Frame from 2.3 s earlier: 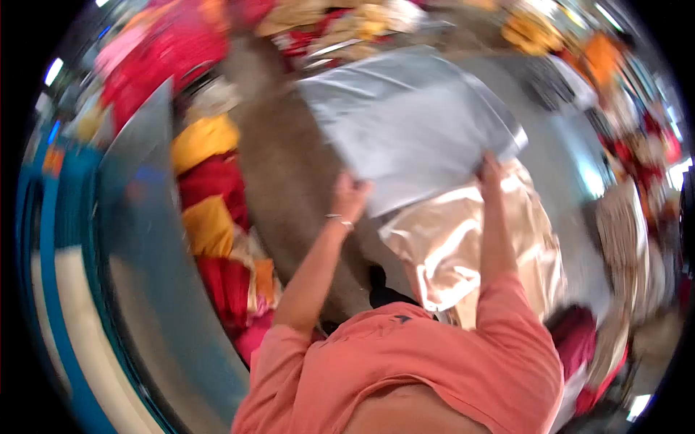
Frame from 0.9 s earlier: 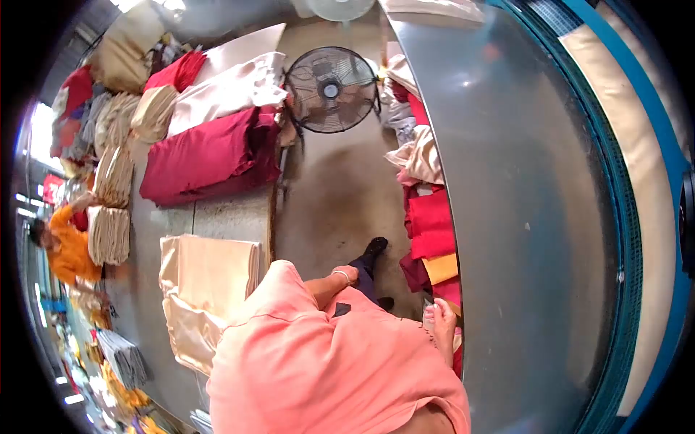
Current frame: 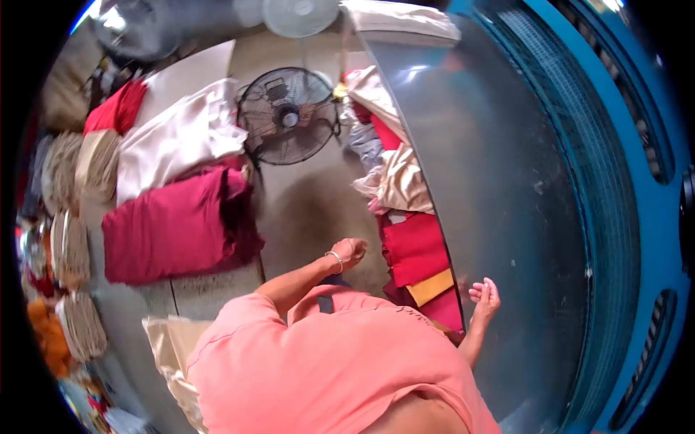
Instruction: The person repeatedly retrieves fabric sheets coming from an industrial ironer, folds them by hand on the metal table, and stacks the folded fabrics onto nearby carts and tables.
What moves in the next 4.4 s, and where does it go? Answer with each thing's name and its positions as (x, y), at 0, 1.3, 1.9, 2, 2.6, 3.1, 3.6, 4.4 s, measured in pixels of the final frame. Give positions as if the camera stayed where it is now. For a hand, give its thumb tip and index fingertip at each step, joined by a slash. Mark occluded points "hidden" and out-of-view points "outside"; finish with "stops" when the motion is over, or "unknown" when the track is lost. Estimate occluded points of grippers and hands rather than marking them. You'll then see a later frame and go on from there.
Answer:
shiny champagne satin sheet: hidden hidden hidden hidden hidden hidden (597, 238) (599, 288)
left hand: (361, 252)/(365, 247) (487, 247)/(493, 234) (489, 246)/(497, 233) (488, 245)/(497, 231) (527, 239)/(536, 234) (565, 229)/(566, 229) (572, 222)/(579, 219) (483, 206)/(490, 202)
right hand: (487, 284)/(485, 278) (514, 359)/(515, 354) (507, 359)/(509, 356) (509, 352)/(509, 348) (531, 337)/(537, 337) (533, 336)/(538, 335) (535, 335)/(541, 335) (539, 371)/(538, 369)

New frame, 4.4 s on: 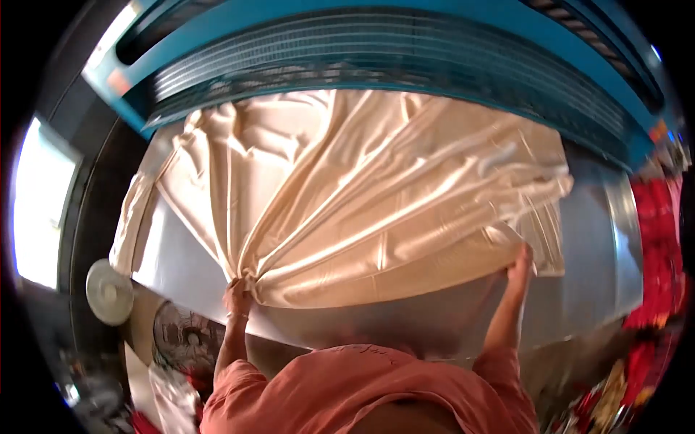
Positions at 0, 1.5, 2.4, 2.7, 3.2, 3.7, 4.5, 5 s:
shiny champagne satin sheet: (364, 201) (473, 155) (437, 206) (423, 214) (384, 211) (450, 263) (421, 254) (421, 286)
left hand: (243, 291)/(245, 277) (377, 205)/(395, 190) (380, 269)/(394, 258) (481, 284)/(489, 261) (265, 195)/(239, 187) (379, 204)/(383, 185) (365, 300)/(368, 295) (335, 274)/(342, 269)
right hand: (523, 244)/(522, 238) (571, 265)/(560, 266) (595, 296)/(596, 296) (531, 235)/(543, 222) (454, 293)/(464, 281) (513, 332)/(514, 332) (467, 294)/(464, 283) (436, 309)/(430, 307)

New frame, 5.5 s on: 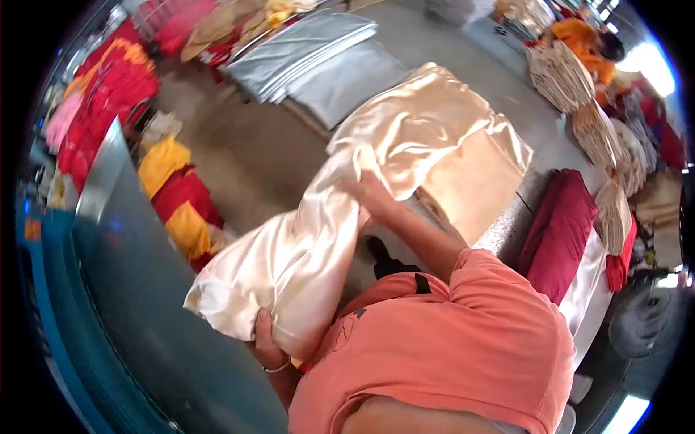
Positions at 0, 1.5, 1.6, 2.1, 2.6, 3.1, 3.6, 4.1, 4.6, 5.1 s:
shiny champagne satin sheet: (291, 260) (405, 136) stops
large silver-grey fabric sheet: outside outside outside outside outside outside outside outside outside (210, 431)
left hand: (264, 315)/(262, 306) (276, 413)/(261, 417) (285, 424)/(272, 430) (295, 425)/(284, 431) unknown
right hand: (341, 183)/(337, 181) (217, 404)/(220, 409) (216, 409)/(218, 413) (198, 395)/(194, 395) (194, 389)/(190, 389) (204, 394)/(206, 395) (206, 386)/(200, 388) (202, 388)/(197, 390) (158, 335)/(166, 335) (88, 270)/(86, 265)

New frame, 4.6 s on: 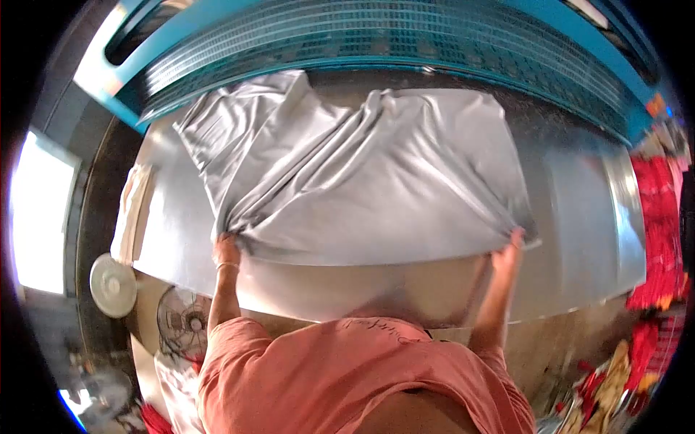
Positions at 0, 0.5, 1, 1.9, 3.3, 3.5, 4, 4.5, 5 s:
large silver-grey fabric sheet: (364, 174) (405, 193) (338, 191) (419, 232) (405, 320) (423, 392) outside outside outside
left hand: (232, 244)/(234, 235) (460, 304)/(473, 280) (236, 172)/(230, 172) (385, 323)/(403, 282) (304, 287)/(307, 274) (369, 366)/(386, 340) outside (476, 421)/(486, 418) (409, 380)/(421, 375)
right hand: (521, 230)/(510, 221) (622, 238)/(625, 236) (435, 251)/(439, 239) (508, 304)/(509, 290) (430, 364)/(428, 361) (437, 428)/(432, 426) unknown

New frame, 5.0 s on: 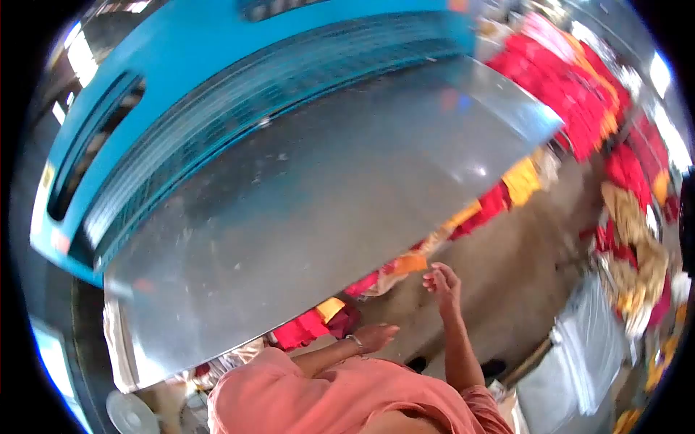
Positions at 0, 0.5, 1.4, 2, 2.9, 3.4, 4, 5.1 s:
golden beige fabric sheet: hidden hidden (245, 123) (251, 186) (254, 211) (242, 225) (306, 208) (275, 245)
left hand: (390, 340)/(398, 330) (227, 261)/(222, 249) (234, 154)/(234, 150) (202, 288)/(201, 281) (276, 175)/(275, 174) (176, 284)/(169, 299) (328, 274)/(318, 243) (241, 306)/(244, 302)
right hand: (437, 270)/(434, 266) (311, 215)/(309, 202) (309, 193)/(309, 181) (361, 165)/(360, 167) (290, 214)/(285, 199) (368, 231)/(366, 223) (403, 215)/(398, 214) (323, 229)/(324, 227)

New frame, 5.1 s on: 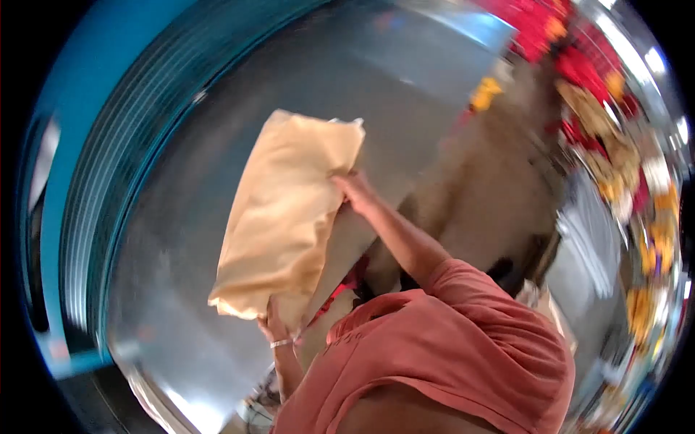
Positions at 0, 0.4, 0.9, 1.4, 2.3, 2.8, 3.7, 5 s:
golden beige fabric sheet: (285, 215) (463, 234) (620, 210) (595, 227) (595, 227) (595, 227) (595, 227) hidden
pale pink fabric sheet: hidden hidden hidden hidden hidden hidden (151, 115) (156, 210)
left hand: (272, 302)/(270, 295) (400, 263)/(389, 233) (617, 190)/(614, 177) (508, 222)/(512, 213) (251, 251)/(236, 246) (256, 245)/(239, 240) (188, 166)/(184, 161) (256, 147)/(236, 138)
right hand: (333, 177)/(331, 174) (517, 235)/(511, 235) (654, 262)/(652, 259) (591, 261)/(587, 258) (324, 191)/(314, 178) (321, 161)/(313, 157) (301, 135)/(296, 126) (249, 119)/(236, 107)

